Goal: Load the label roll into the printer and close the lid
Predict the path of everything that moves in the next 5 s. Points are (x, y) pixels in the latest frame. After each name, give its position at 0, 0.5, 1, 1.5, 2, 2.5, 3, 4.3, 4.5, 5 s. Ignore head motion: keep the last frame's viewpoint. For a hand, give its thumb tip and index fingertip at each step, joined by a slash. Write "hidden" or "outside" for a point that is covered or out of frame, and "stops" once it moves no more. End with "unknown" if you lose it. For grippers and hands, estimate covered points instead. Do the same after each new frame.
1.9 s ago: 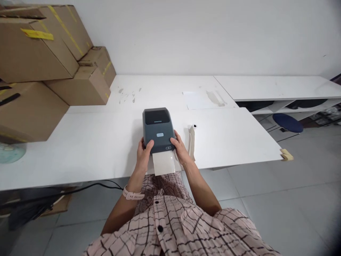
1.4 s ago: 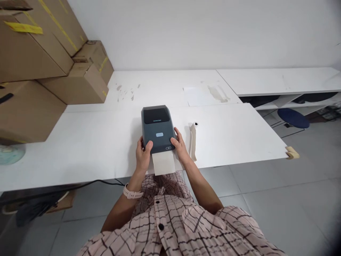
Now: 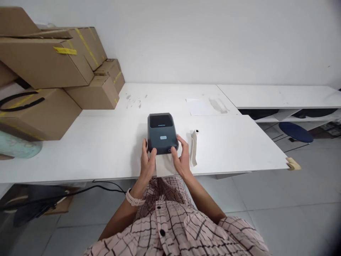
dark grey label printer: (162, 133) (163, 132) (161, 122) (162, 117) stops
large white label roll: (161, 130) (161, 130) (161, 130) (160, 130) (162, 128) (185, 120) stops
small narrow label roll: (196, 134) (196, 134) (196, 134) hidden hidden hidden (196, 134) (154, 135) (156, 135) (158, 134)
left hand: (155, 147)/(146, 138) (145, 141)/(146, 132) (150, 133)/(146, 127) (150, 134)/(150, 131) (150, 134)/(150, 130) (150, 134)/(150, 130) (150, 134)/(150, 129) (153, 134)/(151, 130) (154, 134)/(150, 130) (156, 133)/(151, 129)
right hand: (173, 146)/(175, 136) (182, 139)/(180, 132) (168, 92)/(175, 85) (158, 127)/(151, 116) (167, 135)/(155, 119) (183, 123)/(183, 113) (197, 137)/(193, 132) (162, 169)/(156, 148) (162, 159)/(157, 147) (166, 153)/(159, 149)

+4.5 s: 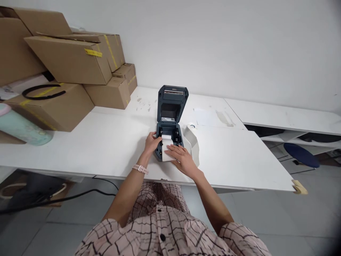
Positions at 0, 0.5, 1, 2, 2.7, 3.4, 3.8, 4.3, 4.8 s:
dark grey label printer: (170, 124) (171, 124) (171, 124) (171, 136) (171, 138) (170, 139) (171, 137) (173, 135) (171, 126)
small narrow label roll: (167, 139) (169, 138) (169, 138) (174, 144) stops
left hand: (161, 138)/(158, 134) (163, 137)/(159, 133) (164, 137)/(159, 133) (173, 161)/(152, 146) (165, 145)/(159, 139) (174, 160)/(170, 168) (159, 159)/(160, 164) (156, 137)/(156, 128) (164, 137)/(158, 127)
right hand: (168, 164)/(164, 151) (173, 158)/(166, 153) (171, 166)/(166, 154) (189, 125)/(181, 121) (179, 145)/(185, 137) (179, 145)/(184, 137) (170, 151)/(169, 141) (190, 141)/(190, 131) (183, 105)/(188, 95)

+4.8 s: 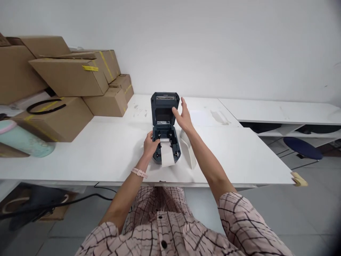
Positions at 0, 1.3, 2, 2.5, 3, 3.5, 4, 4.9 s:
large white label roll: (184, 136) (184, 136) (184, 136) (182, 123) (163, 136) stops
small narrow label roll: (165, 142) (207, 144) (200, 143) stops
left hand: (160, 139)/(154, 130) (154, 141)/(155, 131) (154, 140)/(155, 131) (154, 140)/(154, 131) (154, 141)/(154, 131) (153, 140)/(154, 131) (154, 140)/(154, 132) (163, 154)/(153, 147)
right hand: (174, 108)/(178, 98) (208, 149)/(206, 143) (194, 134)/(190, 124) (182, 129)/(180, 125) (165, 142)/(162, 134) (162, 156)/(158, 148) (160, 161)/(158, 149) (182, 106)/(182, 98)

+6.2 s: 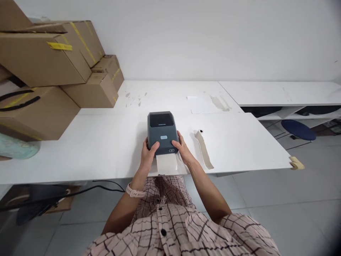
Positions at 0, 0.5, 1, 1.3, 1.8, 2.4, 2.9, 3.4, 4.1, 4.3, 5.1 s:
dark grey label printer: (163, 132) (163, 133) (163, 133) (161, 134) (161, 134) (162, 134) (161, 120) stops
large white label roll: (161, 129) (161, 129) (161, 129) (161, 129) (161, 129) (161, 129) (161, 129) (160, 129) (182, 114) (187, 117) (184, 122)
left hand: (158, 141)/(151, 136) (157, 142)/(150, 136) (168, 163)/(164, 169) (154, 161)/(154, 161) (152, 148)/(147, 139) (146, 147)/(147, 138) (150, 131)/(145, 125) (151, 134)/(150, 128) stops
right hand: (172, 140)/(177, 130) (173, 140)/(180, 130) (173, 140)/(178, 130) (166, 147)/(162, 137) (167, 148)/(168, 135) (181, 143)/(178, 134) (171, 101)/(178, 89) (159, 129)/(153, 116) (182, 122)/(177, 107) (188, 121)/(185, 111) (201, 137)/(197, 132)

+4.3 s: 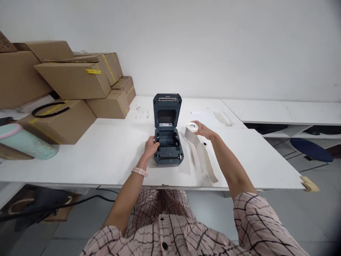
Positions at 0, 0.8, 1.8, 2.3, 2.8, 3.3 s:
small narrow label roll: (204, 146) (204, 146) (164, 143) (166, 143) stops
right hand: (193, 134)/(190, 124) (205, 149)/(201, 144) (166, 145)/(161, 143) (168, 156)/(164, 152) (168, 159)/(163, 155) (169, 161)/(164, 156)

